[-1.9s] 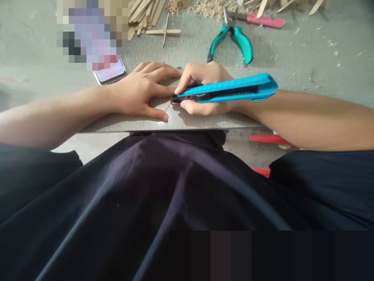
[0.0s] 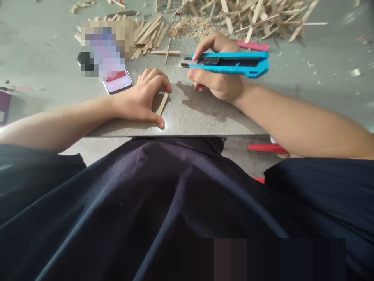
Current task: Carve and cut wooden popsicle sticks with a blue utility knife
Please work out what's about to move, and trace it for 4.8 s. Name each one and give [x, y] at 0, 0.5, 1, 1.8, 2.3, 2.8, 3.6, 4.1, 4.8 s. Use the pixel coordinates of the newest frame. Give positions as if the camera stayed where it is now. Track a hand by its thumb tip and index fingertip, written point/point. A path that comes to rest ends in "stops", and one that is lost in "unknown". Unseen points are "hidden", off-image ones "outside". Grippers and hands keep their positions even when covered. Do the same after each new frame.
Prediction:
blue utility knife: [227, 63] [226, 27] [204, 52] [183, 108] [177, 108] stops
wooden popsicle stick: [163, 104] [171, 90] [169, 96] [164, 104] stops
left hand: [168, 129]/[169, 95] [170, 101]/[162, 103] [162, 103]/[159, 111] [160, 108]/[147, 112] [160, 108]/[146, 112] [162, 110]/[147, 111] [163, 110]/[147, 112] [157, 108]/[147, 117] [157, 111]/[144, 114]
right hand: [183, 75]/[197, 59] [220, 42]/outside [190, 70]/[188, 57] [171, 118]/[180, 106] [168, 112]/[180, 107] [168, 112]/[175, 110] [168, 112]/[175, 109] [165, 113]/[179, 111] [163, 115]/[179, 111]

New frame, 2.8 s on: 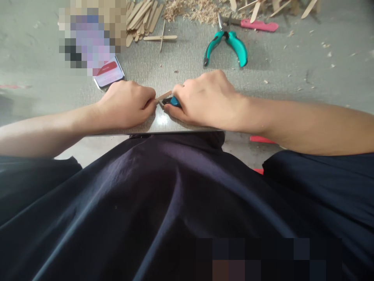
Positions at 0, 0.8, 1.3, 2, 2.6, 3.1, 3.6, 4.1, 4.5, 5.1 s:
blue utility knife: [174, 101] [174, 101] [174, 101] [173, 102] [175, 100] [186, 88] [191, 88] [196, 84] stops
wooden popsicle stick: [160, 98] [161, 98] [161, 98] [160, 98] [160, 98] [165, 83] [168, 75] [183, 66] [175, 69] [174, 68]
left hand: [157, 104]/[142, 107] [159, 105]/[141, 107] [153, 103]/[143, 112] [153, 105]/[139, 110] [153, 104]/[140, 113] [164, 91]/[158, 103] [176, 85]/[160, 103] [189, 78]/[175, 94] [181, 81]/[172, 93] [179, 77]/[171, 93]
right hand: [164, 106]/[173, 103] [164, 106]/[173, 103] [161, 108]/[177, 105] [159, 110]/[177, 105] [164, 107]/[176, 107] [169, 96]/[179, 93] [173, 99]/[172, 86] [184, 96]/[182, 86] [180, 96]/[181, 85] [178, 96]/[180, 86]

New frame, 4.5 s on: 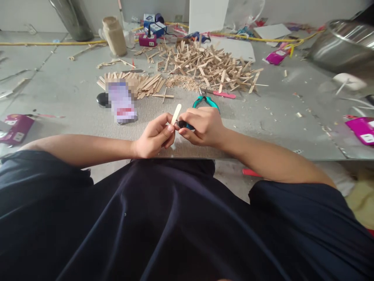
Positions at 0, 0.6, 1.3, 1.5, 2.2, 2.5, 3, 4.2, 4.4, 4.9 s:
wooden popsicle stick: [175, 118] [174, 117] [174, 126] [174, 127] [174, 119] [174, 119] [173, 117] [175, 117] [175, 117] [176, 124]
left hand: [178, 125]/[172, 130] [177, 123]/[171, 130] [184, 132]/[171, 142] [187, 135]/[171, 144] [185, 122]/[175, 135] [184, 120]/[174, 135] [181, 121]/[174, 133] [182, 119]/[173, 135] [183, 120]/[173, 136] [186, 132]/[172, 143]
right hand: [177, 132]/[178, 125] [176, 133]/[177, 125] [176, 138]/[178, 132] [174, 139]/[178, 134] [173, 131]/[179, 123] [173, 128]/[183, 118] [174, 130]/[181, 122] [177, 128]/[180, 125] [177, 128]/[181, 126] [179, 133]/[183, 136]

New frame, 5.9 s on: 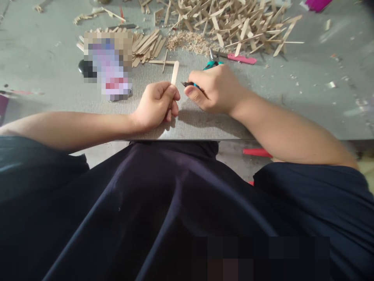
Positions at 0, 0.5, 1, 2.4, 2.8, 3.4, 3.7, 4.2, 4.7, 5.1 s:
blue utility knife: [193, 86] [195, 85] [195, 87] [192, 92] [192, 93] [190, 106] [187, 102] [192, 91] stops
wooden popsicle stick: [174, 80] [176, 79] [177, 80] [180, 87] [182, 87] [181, 101] [177, 99] [176, 90] stops
left hand: [177, 85]/[176, 100] [184, 82]/[178, 99] [181, 83]/[172, 93] [186, 91]/[171, 96] [187, 94]/[170, 100] [188, 114]/[170, 109] [184, 106]/[168, 103] [187, 89]/[168, 94] stops
right hand: [177, 91]/[186, 93] [177, 91]/[190, 94] [177, 92]/[188, 93] [186, 102]/[185, 99] [190, 103]/[184, 101] [187, 117]/[190, 114] [183, 112]/[182, 109] [176, 98]/[184, 85] [178, 100]/[180, 94] [183, 96]/[186, 91]

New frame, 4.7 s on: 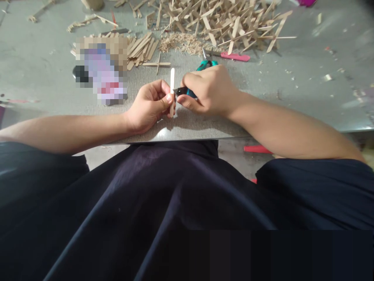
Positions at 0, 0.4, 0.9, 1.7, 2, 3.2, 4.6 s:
blue utility knife: [187, 92] [188, 90] [186, 95] [190, 92] [188, 96] [191, 85] [181, 99]
left hand: [179, 91]/[165, 97] [178, 90]/[165, 95] [177, 93]/[165, 97] [180, 95]/[165, 98] [179, 98]/[166, 100] [176, 90]/[163, 96] [182, 100]/[161, 99]
right hand: [172, 101]/[175, 94] [177, 96]/[181, 92] [177, 105]/[181, 103] [179, 104]/[181, 101] [185, 106]/[187, 107] [172, 94]/[181, 85] [175, 104]/[191, 106]

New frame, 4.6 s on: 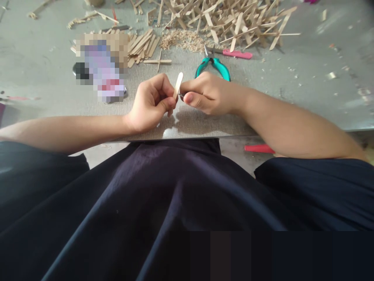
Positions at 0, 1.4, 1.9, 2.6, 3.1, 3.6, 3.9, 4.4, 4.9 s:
blue utility knife: [183, 96] [191, 82] [191, 81] [192, 80] [190, 86] [184, 97] [185, 93] [190, 85] [190, 83]
wooden popsicle stick: [177, 90] [173, 78] [174, 78] [176, 78] [179, 81] [177, 89] [175, 88] [174, 84] [173, 84]
left hand: [183, 98]/[163, 96] [184, 80]/[166, 85] [185, 80]/[167, 86] [185, 81]/[169, 87] [187, 86]/[168, 90] [187, 98]/[165, 97] [185, 94]/[164, 94] [182, 83]/[166, 90] [180, 82]/[166, 89]
right hand: [177, 101]/[192, 103] [172, 89]/[191, 89] [173, 87]/[190, 88] [176, 89]/[189, 91] [179, 95]/[195, 95] [179, 102]/[191, 103] [173, 100]/[186, 101] [172, 96]/[183, 89] [172, 94]/[183, 83]

